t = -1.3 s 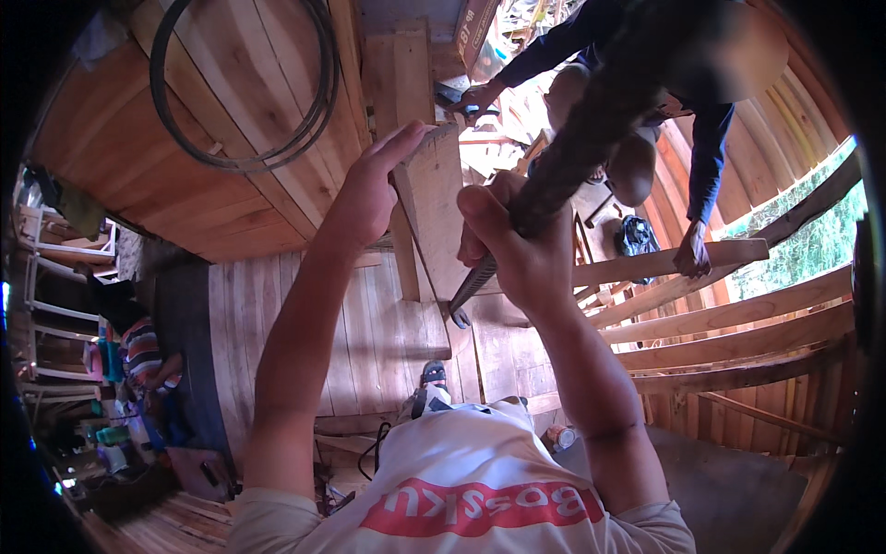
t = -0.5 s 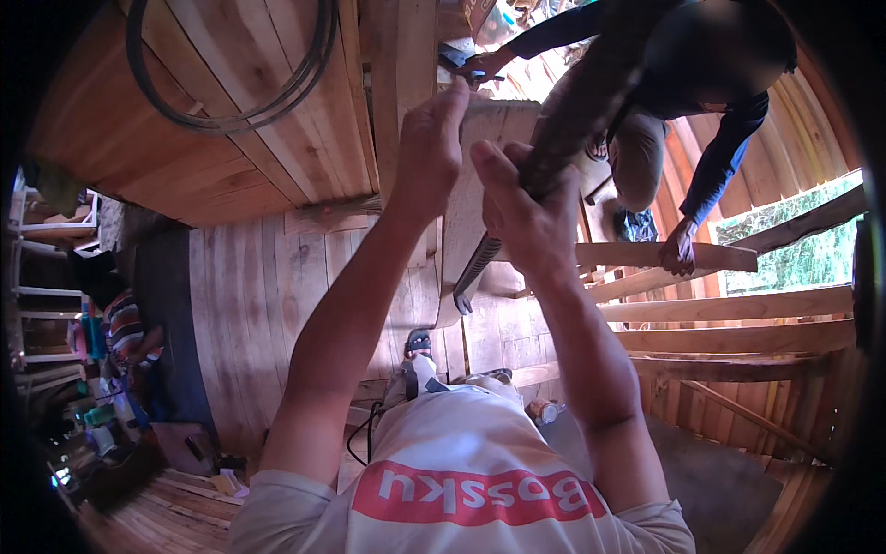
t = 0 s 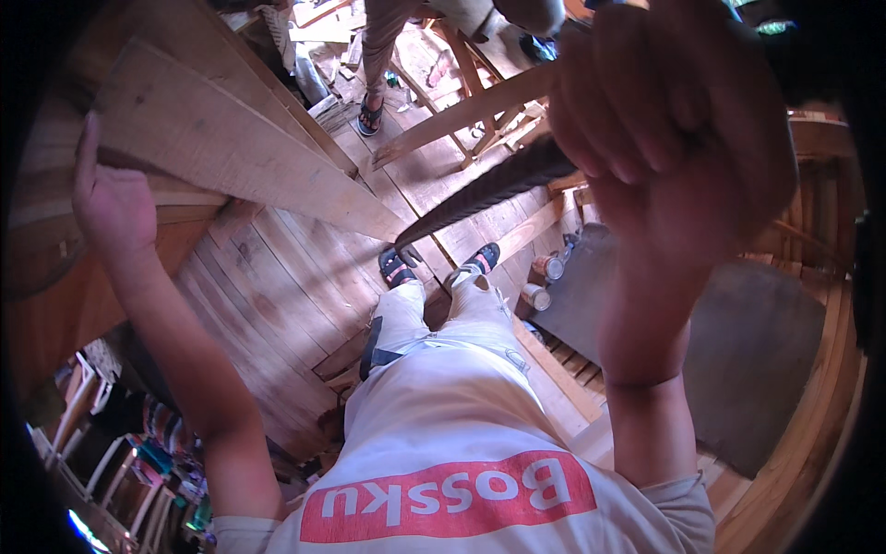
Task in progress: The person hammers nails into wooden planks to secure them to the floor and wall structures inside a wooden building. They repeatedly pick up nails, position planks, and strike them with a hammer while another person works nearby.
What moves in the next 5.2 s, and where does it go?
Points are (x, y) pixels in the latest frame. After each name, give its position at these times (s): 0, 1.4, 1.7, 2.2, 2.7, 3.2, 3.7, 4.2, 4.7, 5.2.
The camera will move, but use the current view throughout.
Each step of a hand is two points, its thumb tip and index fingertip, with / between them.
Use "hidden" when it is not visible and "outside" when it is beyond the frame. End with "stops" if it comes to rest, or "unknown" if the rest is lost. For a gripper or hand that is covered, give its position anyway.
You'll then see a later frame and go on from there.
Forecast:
wooden plank with nail: (228, 145) (234, 372) (243, 389) (298, 444) (466, 504) (489, 506) (490, 517) (451, 515) (342, 473) (313, 467)
rebar crowbar: (533, 169) (469, 243) (398, 286) (398, 308) (413, 348) (463, 399) (459, 425) (431, 436) (394, 359) (380, 362)
left hand: (114, 151)/(99, 116) (137, 283)/(155, 264) (155, 305)/(175, 288) (201, 458)/(200, 389) (452, 515)/(433, 418) (460, 515)/(454, 467) (481, 513)/(474, 471) (400, 533)/(387, 498) (207, 507)/(252, 496) (168, 456)/(225, 464)
right hand: (702, 17)/outside (417, 266)/(449, 288) (378, 314)/(393, 316) (387, 332)/(406, 330) (424, 360)/(417, 353) (445, 370)/(440, 361) (445, 390)/(444, 381) (433, 415)/(433, 392) (463, 381)/(458, 367) (432, 377)/(443, 370)

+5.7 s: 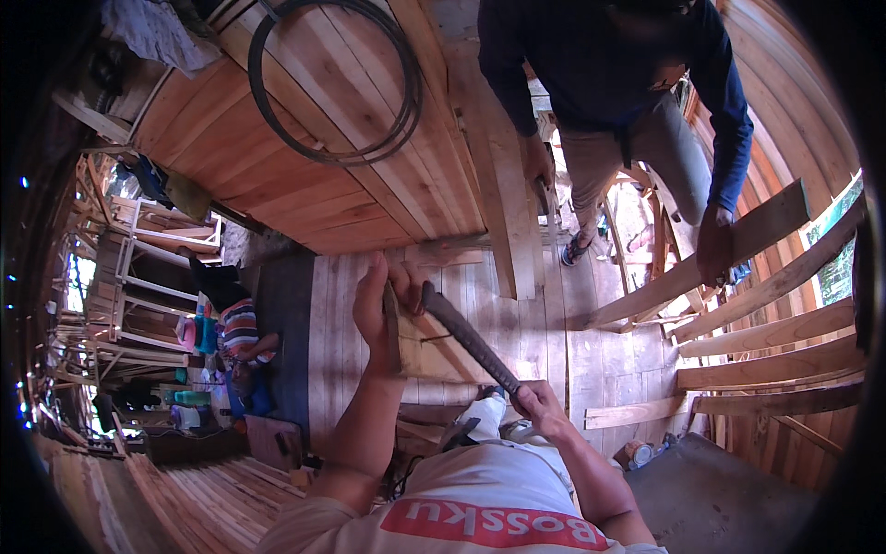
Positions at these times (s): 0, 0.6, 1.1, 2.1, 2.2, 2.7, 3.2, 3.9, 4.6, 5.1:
wooden plank with nail: (440, 352) (448, 352) (442, 350) (467, 377) (472, 387) (495, 390) (534, 395) (522, 292) (586, 237) (549, 254)
rebar crowbar: (491, 363) (496, 367) (520, 364) (529, 379) (507, 382) (530, 378) (595, 377) (642, 407) (693, 413) (687, 405)
left hand: (370, 256)/(393, 292) (374, 263)/(399, 296) (360, 265)/(386, 298) (393, 281)/(418, 321) (408, 279)/(434, 318) (425, 307)/(454, 329) (556, 421)/(469, 341) (493, 263)/(475, 242) (563, 167)/(538, 150) (515, 126)/(500, 113)
right hand: (527, 387)/(528, 412) (531, 388)/(528, 414) (537, 388)/(536, 412) (554, 417)/(539, 430) (540, 419)/(531, 430) (561, 421)/(545, 433) (612, 422)/(584, 432) (651, 398)/(642, 407) (737, 385)/(722, 397) (726, 376)/(713, 382)

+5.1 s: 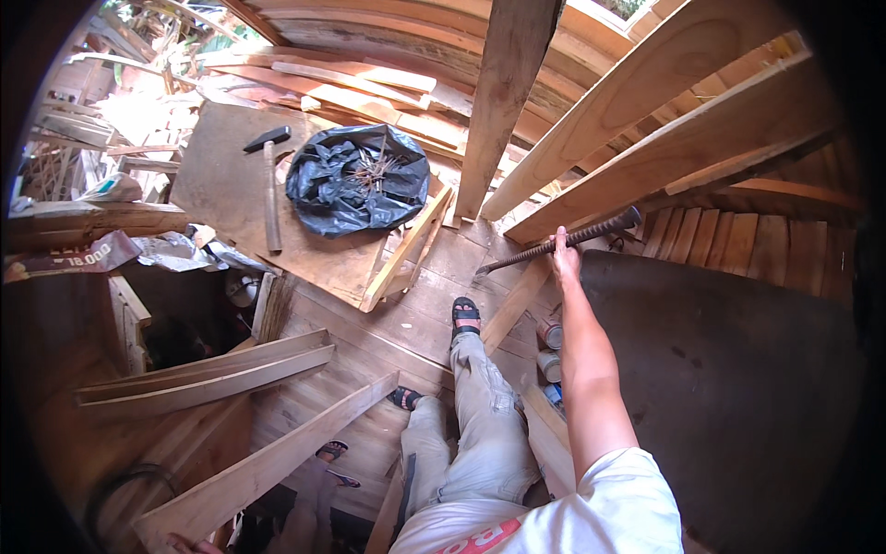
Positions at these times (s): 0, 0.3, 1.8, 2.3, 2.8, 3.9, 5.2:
wooden plank with nail: (263, 468) (263, 465) hidden hidden (270, 477) (256, 507) (207, 511)
rebar crowbar: (556, 244) (557, 249) (584, 213) stops
hammer with wooden handle: (270, 183) (270, 183) (270, 183) (270, 183) (270, 183) (282, 171) (268, 502)
right hand: (560, 226)/(551, 240) (555, 228)/(552, 235) (459, 366)/(460, 368) (464, 348)/(465, 352) (458, 364)/(459, 366) (286, 221)/(304, 196) (269, 484)/(248, 485)

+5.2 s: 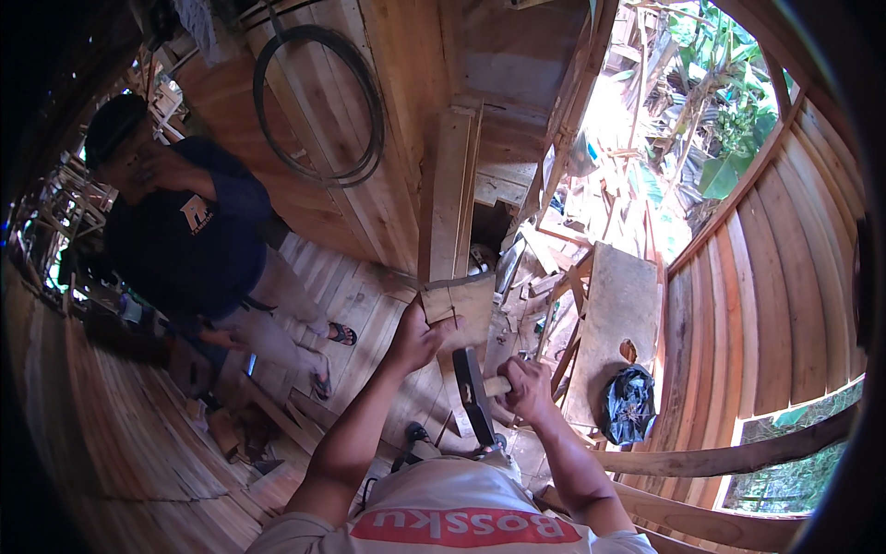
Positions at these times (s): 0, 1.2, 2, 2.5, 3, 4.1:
wooden plank with nail: (464, 316) (487, 317) (488, 320) (485, 307) (505, 274) (517, 257)
hammer with wooden handle: (487, 389) (495, 367) (503, 385) (505, 353) (513, 341) (537, 348)
left hand: (459, 319)/(454, 295) (474, 325)/(468, 296) (479, 321)/(471, 300) (479, 302)/(465, 272) (499, 297)/(496, 277) (516, 282)/(518, 231)
right hand: (495, 387)/(503, 372) (519, 356)/(524, 353) (504, 389)/(515, 386) (509, 355)/(499, 364) (483, 331)/(501, 334) (532, 327)/(529, 317)

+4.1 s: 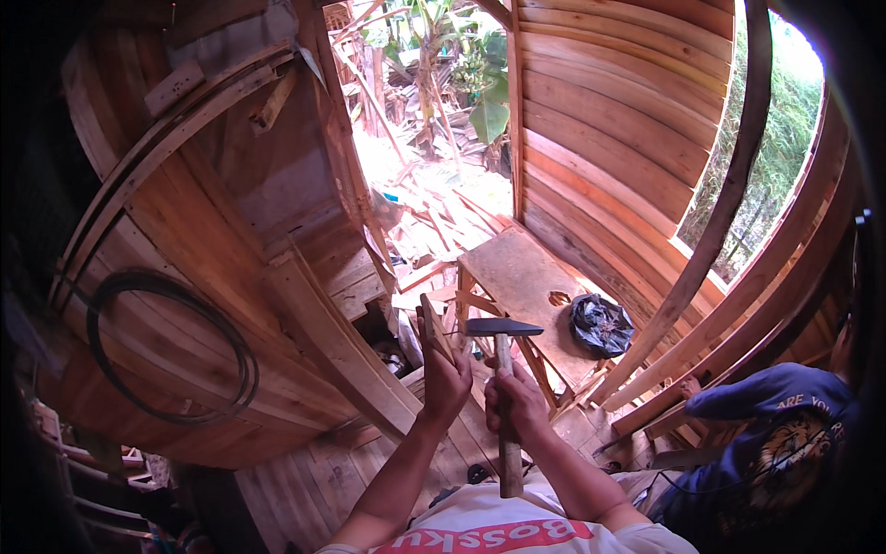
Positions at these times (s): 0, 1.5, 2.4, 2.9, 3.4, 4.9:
wooden plank with nail: (439, 337) (433, 337) (422, 340) (413, 345) (415, 345) (409, 354)
hammer with wooden handle: (504, 371) (505, 367) (480, 375) (502, 365) (501, 368) (480, 374)
left hand: (456, 353)/(421, 319) (448, 352)/(415, 314) (442, 358)/(405, 325) (429, 359)/(393, 331) (438, 361)/(401, 329) (425, 371)/(387, 339)
right hand: (505, 369)/(493, 365) (494, 368)/(486, 369) (481, 371)/(476, 371) (494, 370)/(489, 366) (483, 374)/(479, 372) (470, 377)/(468, 376)

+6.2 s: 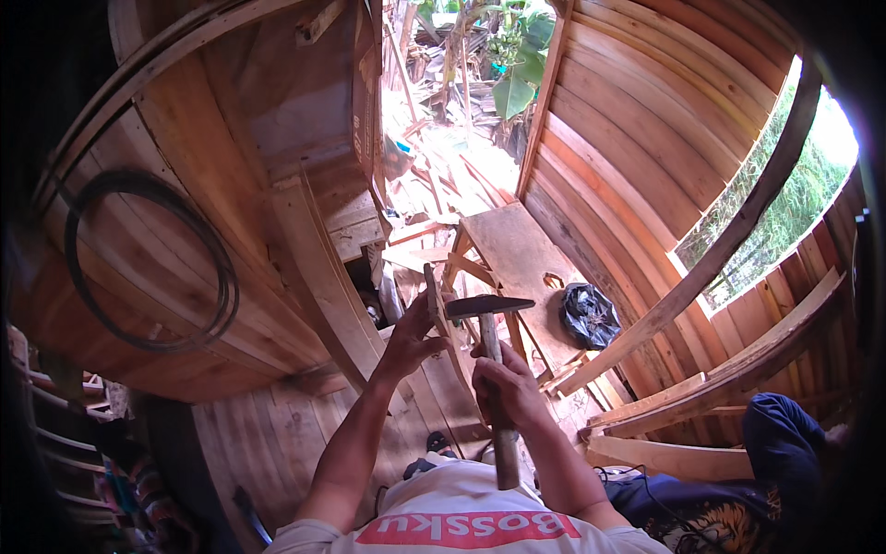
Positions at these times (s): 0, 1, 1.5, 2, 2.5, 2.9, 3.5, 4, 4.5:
wooden plank with nail: (446, 332) (476, 327) (481, 355) (477, 368) (498, 376) (510, 375) (581, 354) (615, 358) (624, 356)
hammer with wooden handle: (491, 349) (489, 310) (500, 324) (492, 338) (516, 349) (531, 349) (602, 323) (630, 330) (636, 328)
left hand: (451, 347)/(441, 292) (453, 342)/(464, 333) (462, 356)/(470, 346) (457, 370)/(466, 362) (479, 374)/(476, 385) (487, 380)/(480, 389) (556, 359)/(558, 352) (595, 364)/(593, 370) (600, 361)/(597, 357)
right hand: (483, 358)/(482, 357) (466, 350)/(489, 321) (476, 368)/(488, 314) (473, 383)/(481, 318) (487, 396)/(505, 329) (500, 403)/(513, 329) (580, 375)/(585, 309) (619, 386)/(613, 322) (626, 381)/(617, 315)

